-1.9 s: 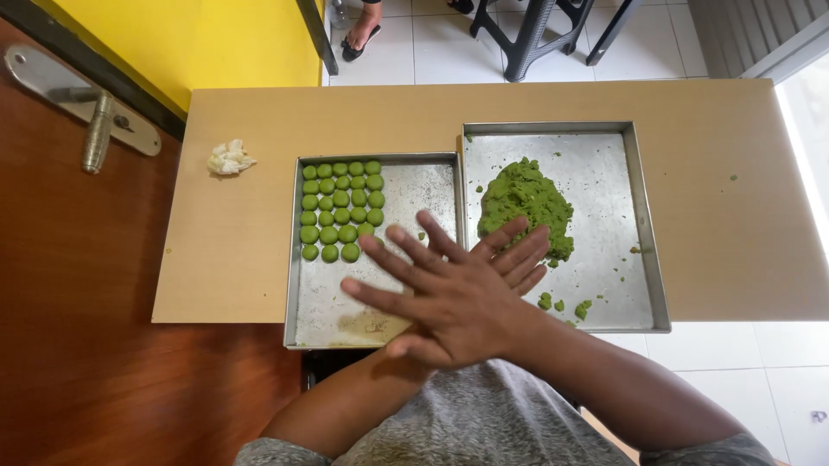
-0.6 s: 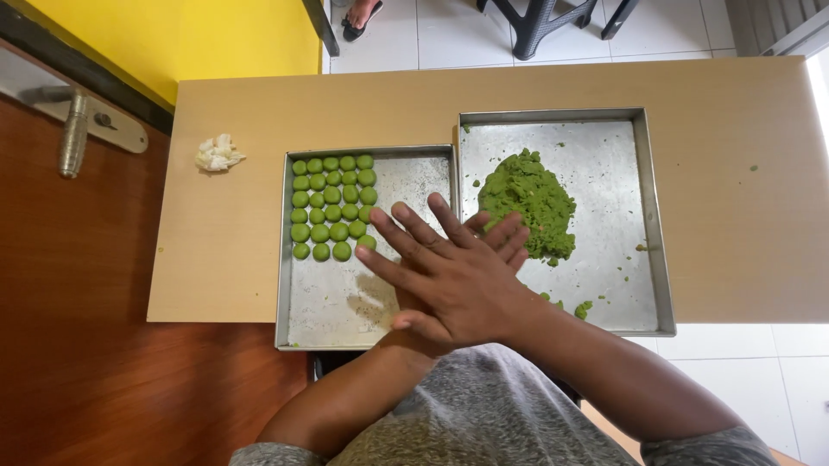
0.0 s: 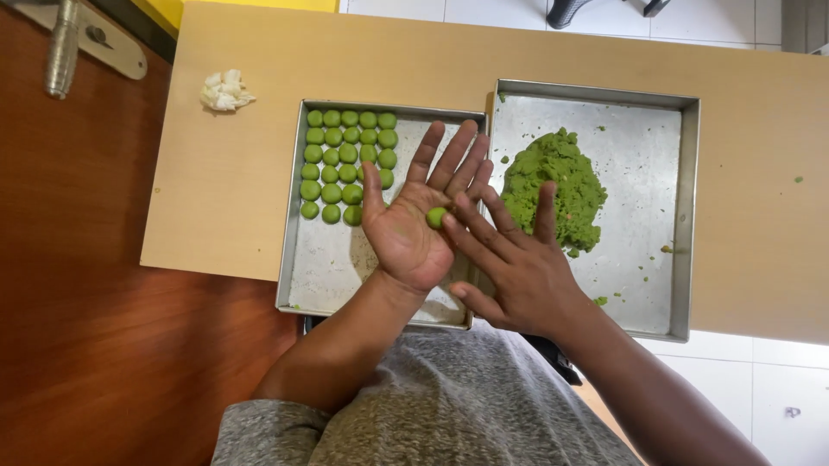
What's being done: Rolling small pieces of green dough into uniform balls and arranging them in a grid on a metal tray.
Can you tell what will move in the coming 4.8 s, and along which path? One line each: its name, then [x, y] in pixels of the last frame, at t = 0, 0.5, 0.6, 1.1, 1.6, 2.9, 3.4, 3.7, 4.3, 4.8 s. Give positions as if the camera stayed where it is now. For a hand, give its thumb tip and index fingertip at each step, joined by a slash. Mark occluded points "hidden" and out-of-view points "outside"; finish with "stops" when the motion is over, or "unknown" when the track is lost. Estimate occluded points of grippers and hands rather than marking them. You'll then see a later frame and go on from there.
green dough ball: [437, 217] [431, 229] [431, 234] [419, 263] [450, 246] [408, 127] stops
left hand: [363, 162]/[443, 126] [361, 168]/[443, 130] [356, 172]/[441, 133] [351, 168]/[438, 129] [439, 232]/[454, 220] [401, 262]/[395, 223] [399, 269]/[414, 249] [416, 271]/[424, 252] [447, 277]/[449, 254] [463, 276]/[470, 262]
right hand: [449, 287]/[442, 218] [436, 301]/[432, 225] [439, 302]/[442, 226] [440, 286]/[424, 271] [442, 256]/[458, 234] [408, 143]/[423, 123] [414, 135]/[427, 132] [423, 140]/[429, 135] [591, 213]/[587, 178] [592, 245]/[592, 232]

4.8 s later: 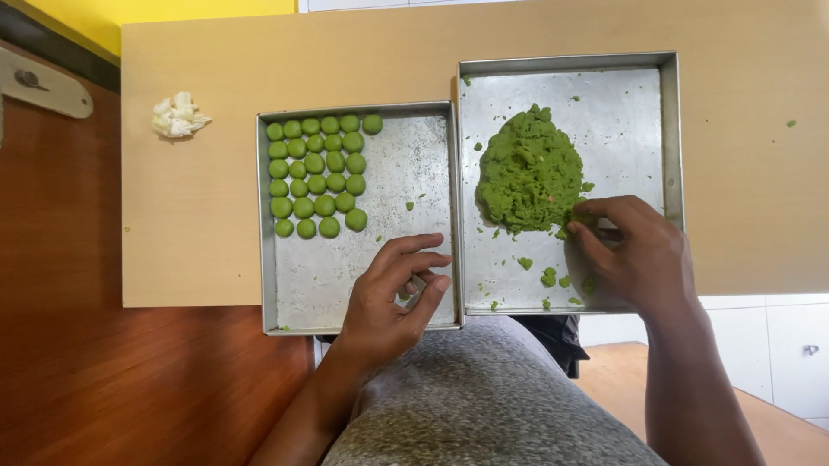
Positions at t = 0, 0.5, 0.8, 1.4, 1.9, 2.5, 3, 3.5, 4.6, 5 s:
green dough ball: [576, 215] [600, 227] [570, 228] [573, 240] [529, 251] [534, 252] [574, 232] [506, 246] hidden hidden
left hand: [443, 281]/[449, 265] [467, 293]/[479, 276] [504, 313]/[516, 291] [499, 304]/[513, 284] [519, 276]/[523, 243] [519, 262]/[524, 249] [548, 277]/[527, 247] [446, 202]/[521, 207] [428, 191]/[512, 154] [492, 220]/[562, 164]
right hand: [577, 226]/[577, 213] [595, 235]/[602, 224] [566, 239]/[565, 225] [563, 251]/[570, 235] [520, 255]/[518, 230] [521, 269]/[528, 235] [564, 238]/[578, 226] [498, 258]/[496, 185] [423, 368]/[381, 285] [434, 303]/[420, 205]

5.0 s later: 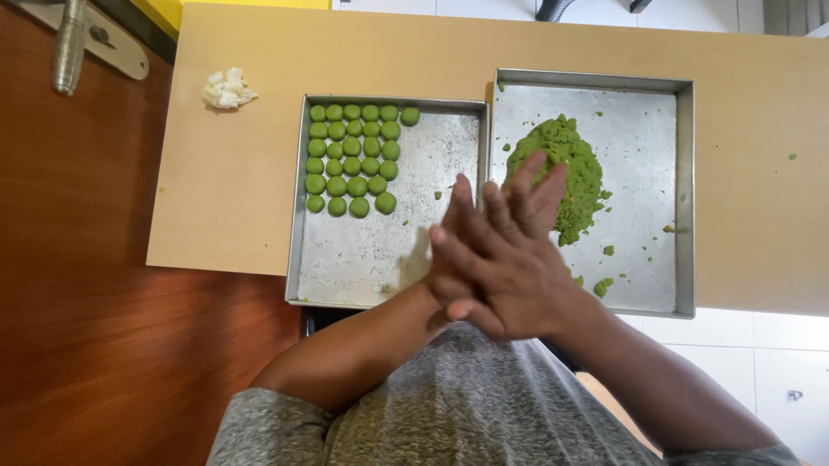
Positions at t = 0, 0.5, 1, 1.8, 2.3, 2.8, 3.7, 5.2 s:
green dough ball: hidden [462, 222] [465, 213] [450, 211] [451, 230] [438, 246] [403, 138] [407, 131]
left hand: [532, 198]/[599, 154] [419, 165]/[493, 147] [407, 155]/[490, 129] [389, 156]/[472, 118] [389, 146]/[478, 113] [387, 167]/[475, 145] [330, 238]/[384, 222] [437, 253]/[443, 233]
right hand: [472, 268]/[470, 173] [503, 288]/[577, 238] [473, 288]/[502, 209] [447, 280]/[453, 202] [472, 264]/[469, 215] [437, 261]/[436, 232] [417, 149]/[425, 131] [599, 146]/[555, 113]

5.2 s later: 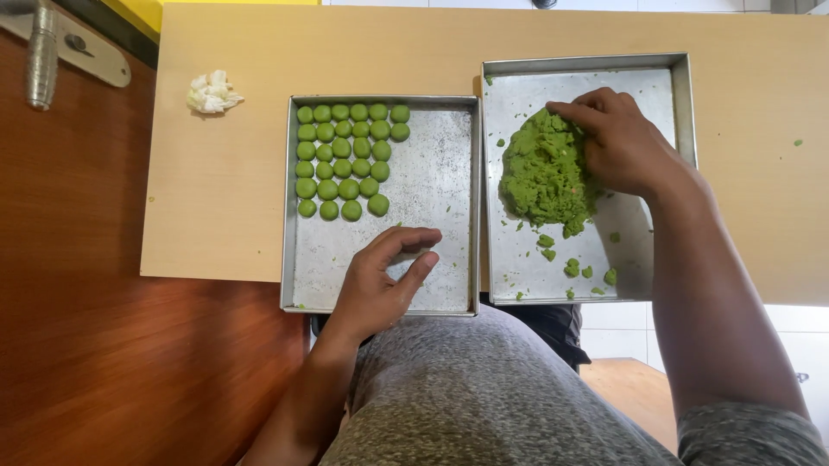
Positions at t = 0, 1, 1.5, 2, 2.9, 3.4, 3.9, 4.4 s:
small piece of green dough: hidden hidden [595, 122] [626, 166] hidden hidden [581, 233] [576, 244]
left hand: [433, 258]/[439, 237] [502, 301]/[490, 299] [507, 317]/[490, 311] [502, 334]/[485, 328] [500, 332]/[491, 329] [498, 328]/[510, 294] [502, 317]/[518, 296] [466, 376]/[503, 299]
right hand: [598, 139]/[552, 107] [575, 119]/[563, 90] [596, 125]/[588, 108] [629, 170]/[619, 163] [549, 245]/[590, 192] [596, 230]/[591, 207] [590, 249]/[582, 231] [593, 250]/[576, 245]

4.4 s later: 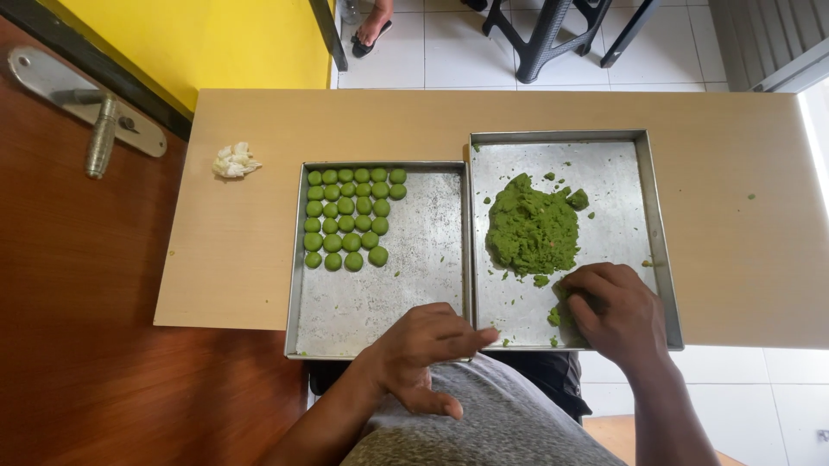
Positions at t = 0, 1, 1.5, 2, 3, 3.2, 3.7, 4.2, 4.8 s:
small piece of green dough: [563, 290] [595, 277] [594, 284] [557, 277] [520, 292] [524, 292] [548, 297] [539, 291] [525, 289]
left hand: [462, 413]/[493, 338] [455, 352]/[481, 336] [490, 361]/[494, 341] [501, 306]/[505, 288] [513, 299]/[521, 283] [512, 300]/[514, 286] [514, 302]/[510, 295] [525, 308]/[517, 288] [527, 307]/[527, 276]
right hand: [579, 296]/[563, 291] [595, 295]/[592, 275] [595, 294]/[592, 281] [552, 285]/[551, 265] [528, 300]/[529, 290] [526, 302]/[529, 289] [532, 295]/[537, 284] [530, 298]/[526, 274] [528, 304]/[534, 273]

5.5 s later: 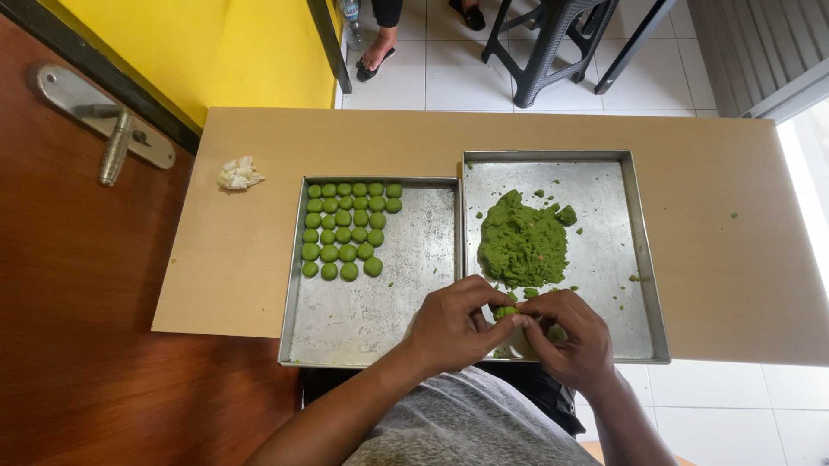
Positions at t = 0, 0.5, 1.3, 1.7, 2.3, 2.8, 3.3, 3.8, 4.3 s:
small piece of green dough: [505, 313] [505, 295] hidden hidden [510, 318] [534, 305] [509, 292] [499, 291] [491, 292]
left hand: [521, 322]/[513, 307] [498, 306]/[504, 270] [388, 227]/[456, 208] [419, 239]/[486, 230] [500, 276]/[521, 262] [495, 304]/[524, 261] [511, 305]/[513, 278] [504, 298]/[503, 280] [503, 305]/[499, 284]
right hand: [522, 320]/[522, 312] [534, 306]/[535, 275] [432, 340]/[420, 313] [462, 316]/[442, 302] [504, 326]/[501, 303] [522, 312]/[534, 288] [509, 305]/[516, 287] [523, 297]/[520, 290] [527, 298]/[530, 286]

